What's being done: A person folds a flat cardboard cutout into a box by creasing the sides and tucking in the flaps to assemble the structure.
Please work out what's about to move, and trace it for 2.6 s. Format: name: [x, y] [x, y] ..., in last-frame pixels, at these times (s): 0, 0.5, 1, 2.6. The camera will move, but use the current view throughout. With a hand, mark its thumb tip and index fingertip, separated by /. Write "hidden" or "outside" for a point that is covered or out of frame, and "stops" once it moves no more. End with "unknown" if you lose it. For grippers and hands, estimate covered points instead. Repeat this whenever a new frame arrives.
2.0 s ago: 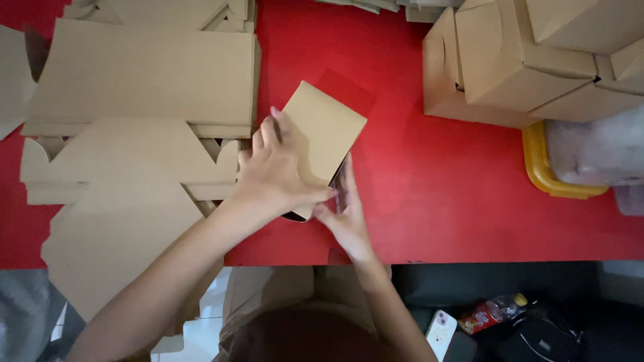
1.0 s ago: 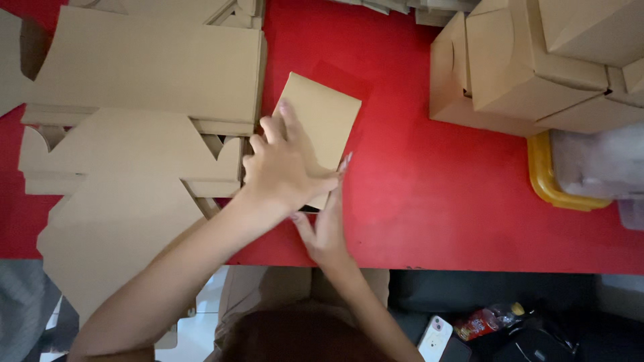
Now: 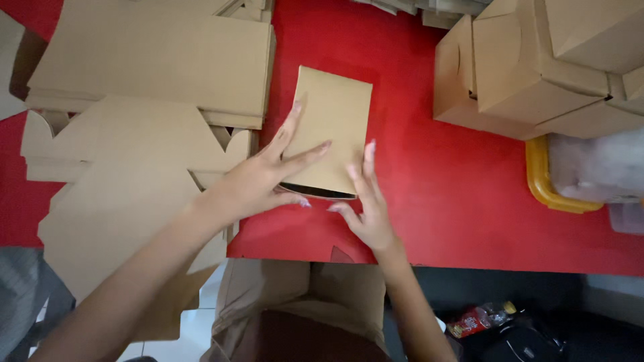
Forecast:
left hand: [304, 201]/[333, 146] [312, 199]/[337, 155] [331, 186]/[340, 154] [326, 150]/[293, 114]
right hand: [331, 202]/[349, 163] [341, 202]/[350, 163] [356, 129]/[364, 116] [378, 137]/[376, 119]

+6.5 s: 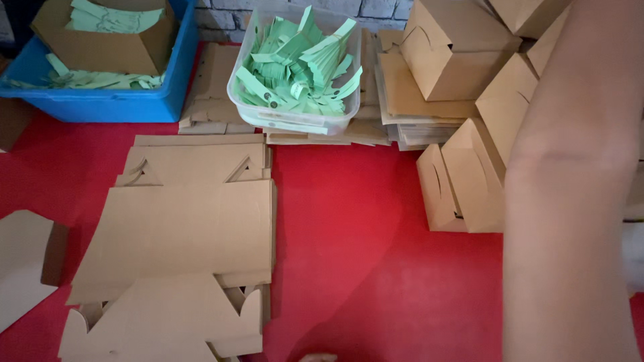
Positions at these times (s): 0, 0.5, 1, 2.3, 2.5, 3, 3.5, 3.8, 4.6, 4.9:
flat brown cardboard box cutout: [169, 290] [169, 290] [169, 290] [187, 180] [268, 244] [328, 301] [351, 317] [351, 302] [360, 296] [354, 296]

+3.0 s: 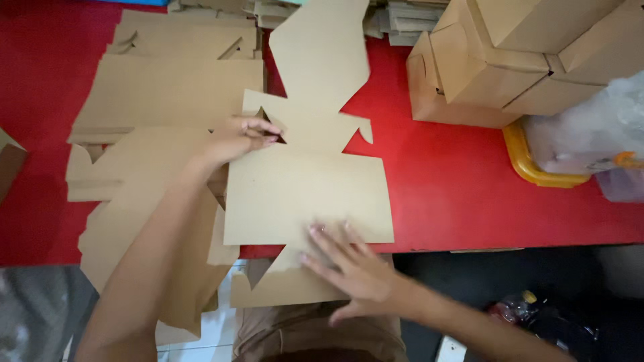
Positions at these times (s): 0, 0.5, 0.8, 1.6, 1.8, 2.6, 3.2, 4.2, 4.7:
flat brown cardboard box cutout: [312, 159] [333, 169] [333, 160] [342, 162] [337, 168] [335, 159] [346, 173] [348, 160] [345, 159]
left hand: [276, 140]/[281, 131] [302, 160]/[302, 147] [336, 220]/[331, 188] [336, 248]/[325, 217] [356, 254]/[349, 203] [324, 209]/[318, 180] [302, 261]/[273, 270] [385, 230]/[363, 167] [378, 249]/[364, 181]
right hand: [327, 319]/[302, 250] [342, 248]/[359, 246] [331, 210]/[332, 178] [427, 208]/[426, 212] [412, 217]/[415, 213] [353, 178]/[350, 143] [327, 215]/[328, 171] [338, 181]/[337, 157] [364, 155]/[362, 134]

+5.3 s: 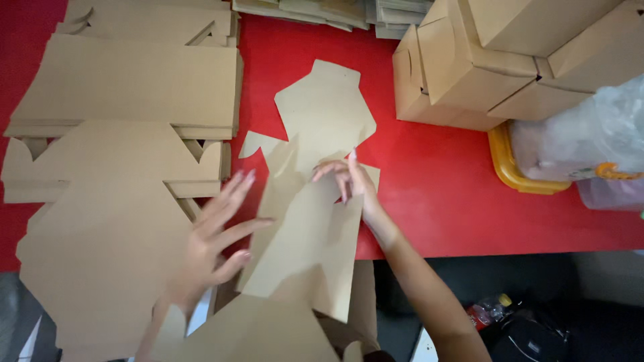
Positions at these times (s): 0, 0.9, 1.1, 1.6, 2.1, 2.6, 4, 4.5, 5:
flat brown cardboard box cutout: [310, 186] [318, 196] [316, 195] [321, 204] [321, 202] [310, 184] [315, 177] [315, 173] [320, 174]
left hand: [253, 255]/[275, 223] [329, 269]/[327, 211] [331, 269]/[325, 210] [336, 278]/[329, 215] [335, 279]/[328, 215] [346, 234]/[321, 167] [286, 116]/[268, 105] [299, 100]/[274, 108] [278, 102]/[297, 102]
right hand: [349, 150]/[325, 177] [347, 157]/[370, 146] [350, 156]/[374, 154] [357, 145]/[379, 158] [387, 143]/[377, 171] [356, 151]/[360, 158] [326, 147]/[336, 146] [329, 148]/[338, 151] [311, 144]/[332, 151]

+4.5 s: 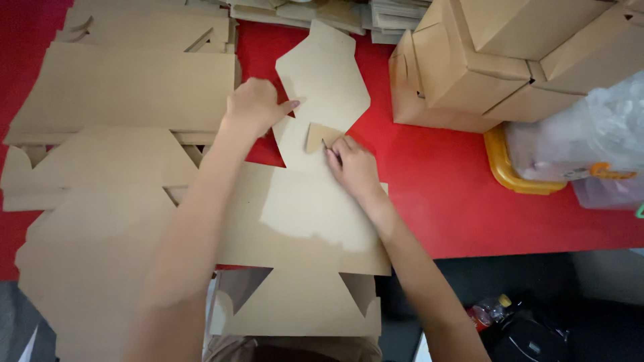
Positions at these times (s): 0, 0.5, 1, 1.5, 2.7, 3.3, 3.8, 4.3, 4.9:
flat brown cardboard box cutout: [314, 177] [319, 178] [307, 177] [304, 173] [308, 176] [303, 182] [321, 193] stops
left hand: [298, 104]/[273, 112] [278, 106]/[296, 106] [333, 138]/[329, 109] [336, 146]/[332, 113] [281, 80]/[262, 86] [296, 103]/[282, 70] [340, 125]/[316, 88] [338, 115]/[316, 86] [322, 116]/[316, 87]
right hand: [328, 152]/[337, 154] [310, 148]/[331, 155] [337, 138]/[330, 135] [339, 104]/[338, 98] [344, 91]/[356, 93] [305, 121]/[294, 99] [347, 98]/[354, 84] [358, 87]/[367, 97] [314, 84]/[319, 70]

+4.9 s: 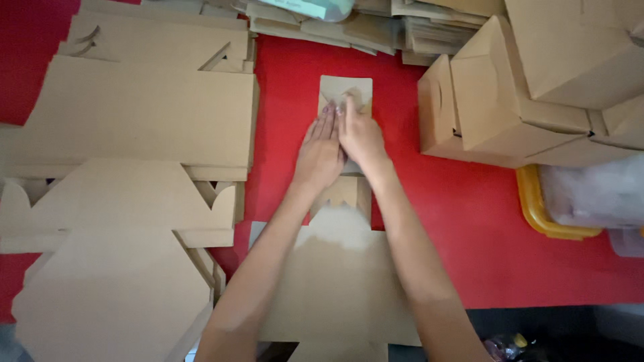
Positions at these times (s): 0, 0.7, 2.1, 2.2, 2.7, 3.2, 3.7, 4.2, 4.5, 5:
flat brown cardboard box cutout: [338, 229] [335, 230] [338, 234] [335, 229] [332, 189] [327, 210] [343, 231] [324, 224] [321, 211] [321, 213]
left hand: [343, 146]/[339, 114] [360, 151]/[336, 106] [315, 134]/[309, 102] [311, 127]/[304, 98] [293, 55]/[284, 22] [264, 302]/[237, 329] [311, 333]/[292, 307] [346, 293]/[356, 254] [349, 269]/[342, 234] [344, 266]/[338, 234]
right hand: [338, 114]/[344, 97] [376, 67]/[378, 81] [354, 85]/[350, 91] [366, 71]/[358, 77] [400, 207]/[422, 167] [382, 247]/[413, 218] [358, 283]/[382, 230] [411, 293]/[422, 265] outside/[319, 355] [315, 359]/[325, 347]

